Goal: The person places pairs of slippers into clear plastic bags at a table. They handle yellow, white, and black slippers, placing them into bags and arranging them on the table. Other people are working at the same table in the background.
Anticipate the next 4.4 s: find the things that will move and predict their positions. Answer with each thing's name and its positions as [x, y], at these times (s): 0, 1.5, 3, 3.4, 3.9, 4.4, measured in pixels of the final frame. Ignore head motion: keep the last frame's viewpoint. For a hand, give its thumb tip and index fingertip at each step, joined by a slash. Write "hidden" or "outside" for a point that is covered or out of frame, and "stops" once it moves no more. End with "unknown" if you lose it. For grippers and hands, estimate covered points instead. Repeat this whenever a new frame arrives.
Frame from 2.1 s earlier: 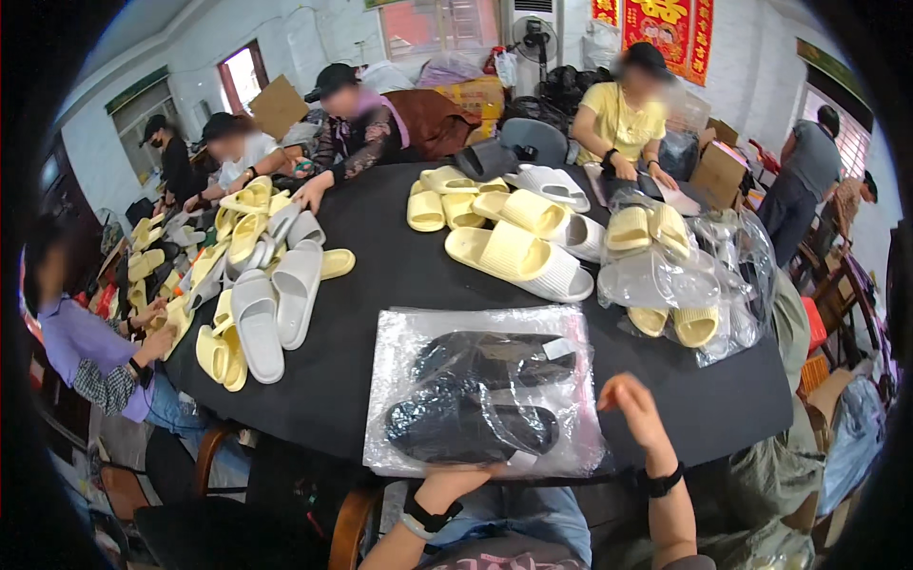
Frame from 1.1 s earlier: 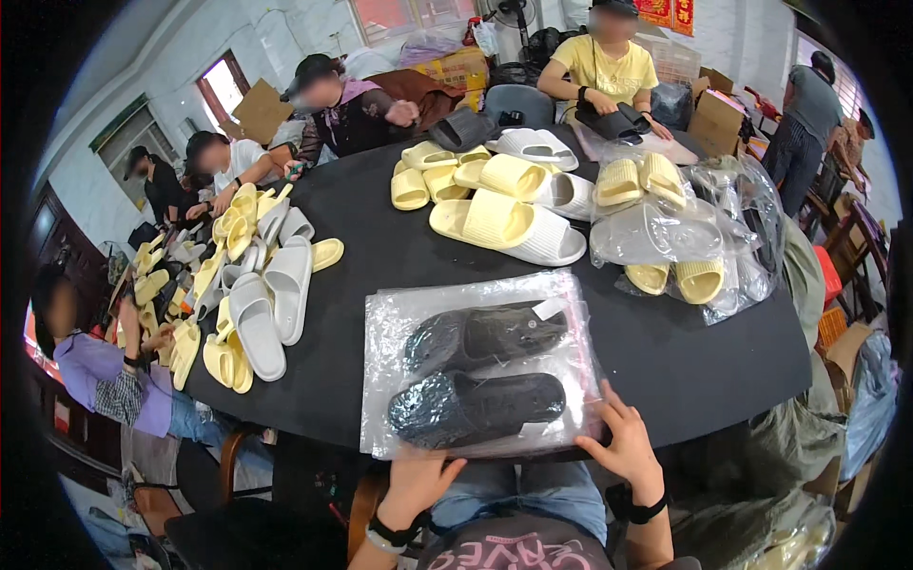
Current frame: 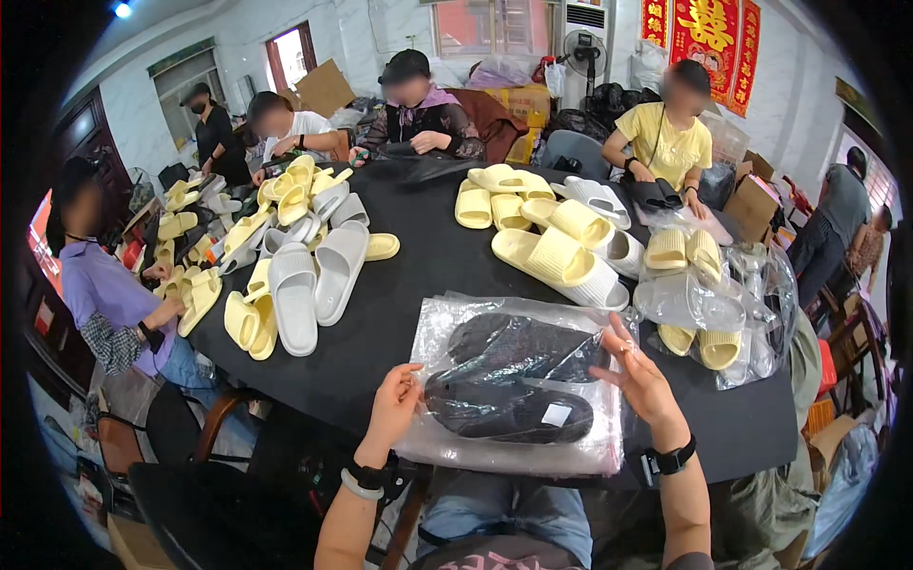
pair of black slippers: [514, 379] [520, 396] [531, 420] [549, 413] [584, 416] [561, 396]
clear plastic bag: [516, 382] [514, 405] [518, 402] [509, 400] stops
left hand: [421, 391]/[421, 365] [453, 408]/[439, 379] [470, 436]/[465, 400] [460, 435]/[450, 396] [532, 457]/[534, 421] [503, 408]/[492, 389]
right hand: [631, 353]/[606, 332] [505, 432]/[491, 418] [494, 429]/[498, 406] [518, 428]/[517, 403] [581, 429]/[592, 404] [582, 432]/[588, 406]

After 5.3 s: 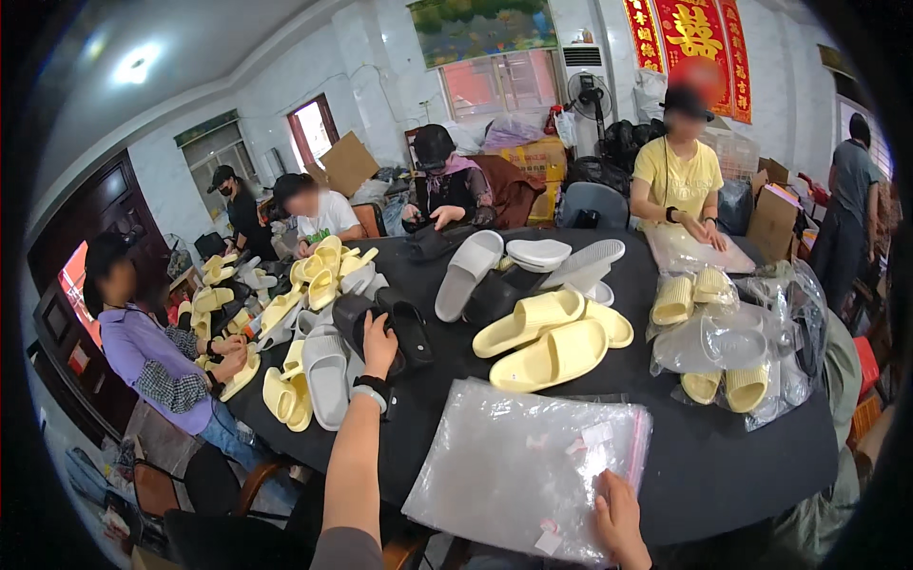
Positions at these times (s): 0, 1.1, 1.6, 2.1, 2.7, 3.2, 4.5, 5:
pair of yellow slippers: [542, 339] [506, 299] [408, 273] [404, 283] stops
left hand: [393, 330]/[388, 313] [494, 325]/[489, 322] [396, 299]/[373, 277] [422, 382]/[413, 348] [409, 365]/[401, 341] [438, 467]/[426, 443] [496, 502]/[490, 468] [527, 518]/[516, 481]
right hand: [598, 501]/[609, 474] [590, 506]/[600, 478] [588, 505]/[598, 476] [591, 506]/[602, 478] [593, 505]/[604, 478] [620, 502]/[632, 473] [576, 528]/[592, 497] [572, 526]/[588, 494]

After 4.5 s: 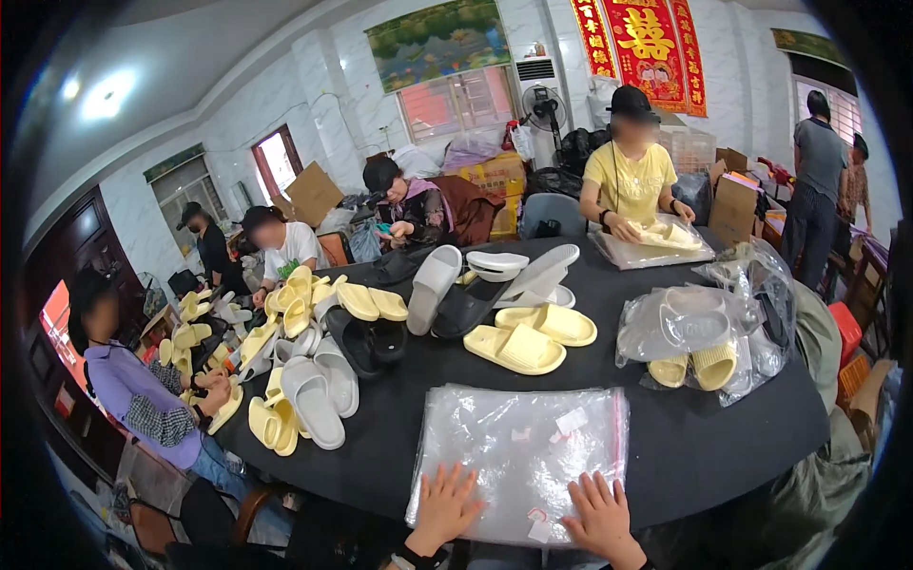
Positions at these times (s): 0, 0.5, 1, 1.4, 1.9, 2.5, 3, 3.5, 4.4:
pair of light grey slippers: [678, 322] [678, 322] [678, 322] [669, 315] [531, 369] [517, 474] stops
clear plastic bag: [680, 323] [680, 323] [680, 323] [673, 316] [536, 373] [527, 473] [538, 473] [534, 477] [530, 474]
left hand: [482, 503]/[473, 472] [514, 515]/[498, 481] [534, 514]/[521, 481] [538, 512]/[525, 480] [544, 512]/[528, 480] [528, 540]/[533, 527] [477, 517]/[472, 490] [427, 507]/[416, 476] [422, 480]/[421, 462]
right hand: [563, 519]/[574, 488] [560, 518]/[570, 485] [682, 367]/[683, 337] [695, 336]/[691, 328] [605, 421]/[603, 396] [536, 542]/[516, 525] [563, 521]/[541, 502] [579, 523]/[575, 489] [642, 435]/[621, 430]

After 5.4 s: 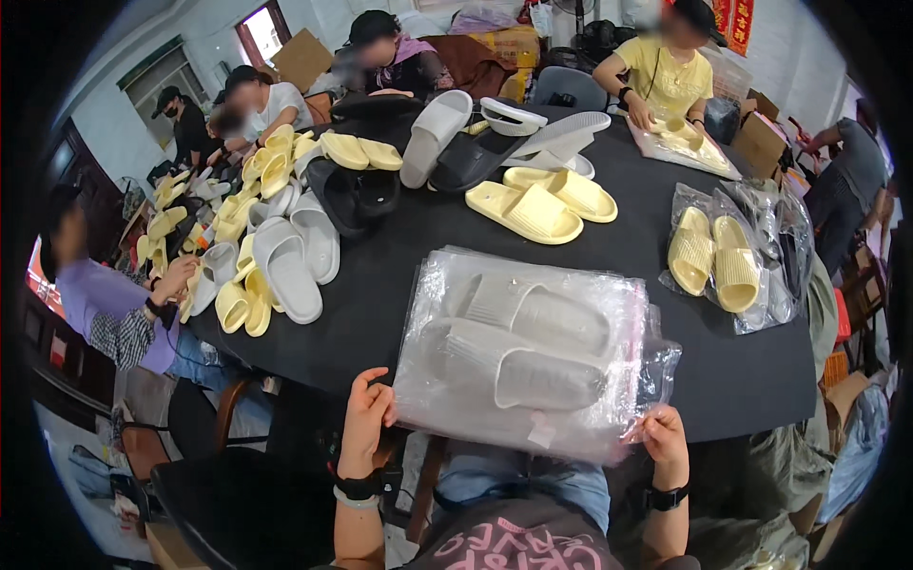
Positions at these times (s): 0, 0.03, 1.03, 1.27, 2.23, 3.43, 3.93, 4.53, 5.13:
pair of light grey slippers: [522, 342] [521, 341] [525, 356] [526, 355] [534, 355] [566, 364] stops
left hand: [390, 389]/[386, 370] [391, 391]/[386, 372] [437, 377]/[424, 342] [444, 379]/[431, 343] [444, 383]/[427, 349] [463, 393]/[432, 350] [438, 342]/[428, 289] [445, 306]/[435, 274] [409, 330]/[396, 307]
right hand: [649, 421]/[636, 426] [649, 426]/[635, 430] [580, 389]/[573, 375] [560, 398]/[548, 380] [549, 381]/[532, 366] [567, 386]/[568, 360] [565, 387]/[568, 358] [563, 391]/[563, 360] [647, 341]/[637, 327]

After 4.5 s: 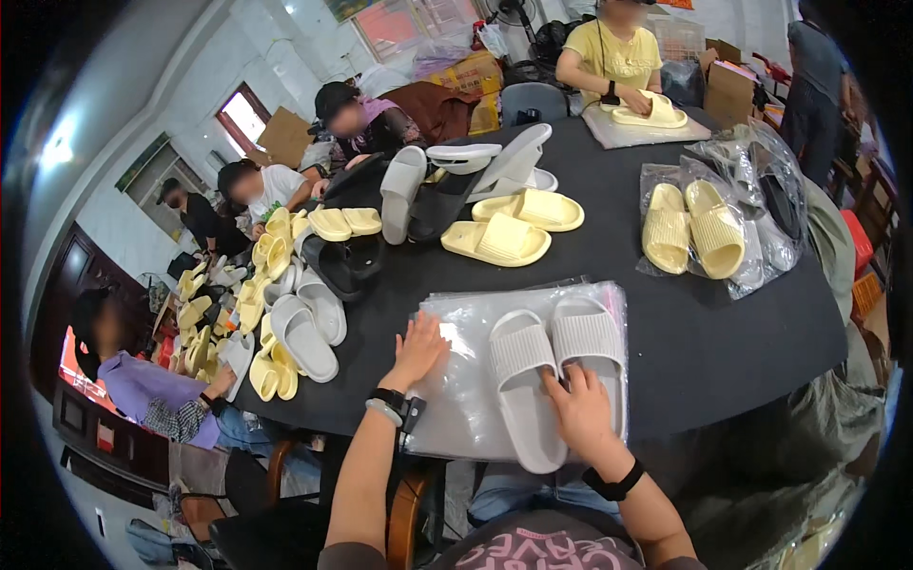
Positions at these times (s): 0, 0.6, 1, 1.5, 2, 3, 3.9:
pair of light grey slippers: [559, 378] [558, 376] [558, 376] [558, 376] [553, 373] [357, 361] [313, 310]
left hand: [446, 344]/[433, 317] [415, 372]/[403, 354] [417, 377]/[405, 354] [427, 397]/[406, 359] [568, 396]/[559, 360] [351, 377]/[337, 356] [404, 372]/[399, 357]
right hand: [556, 402]/[548, 372] [632, 335]/[627, 321] [628, 329]/[616, 317] [637, 362]/[634, 338] [635, 371]/[626, 349] [597, 398]/[577, 393] [616, 386]/[619, 348]

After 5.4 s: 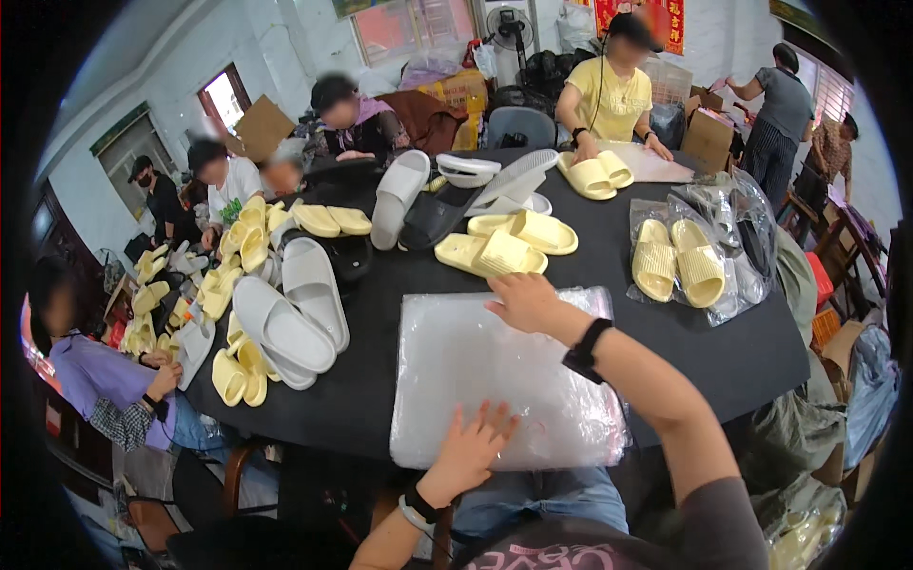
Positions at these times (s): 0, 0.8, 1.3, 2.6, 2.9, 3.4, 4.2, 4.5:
pair of ribbed yellow slippers: [678, 261] [678, 261] [678, 261] [642, 251] [528, 348] [489, 385] stops
clear plastic bag: [679, 258] [679, 258] [679, 258] [646, 258] [546, 355] [506, 389] stops
left hand: [488, 467]/[517, 417] [488, 468]/[511, 414] [488, 476]/[508, 419] [484, 472]/[497, 419] [498, 466]/[512, 422] [492, 456]/[498, 431] [385, 441]/[376, 424] [410, 438]/[398, 416]
right hand: [486, 306]/[492, 282] [462, 339]/[456, 307] [538, 360]/[539, 327] [680, 225]/[680, 234] [581, 347]/[575, 322] [570, 426]/[581, 390] [635, 401]/[652, 366] [631, 420]/[645, 379]

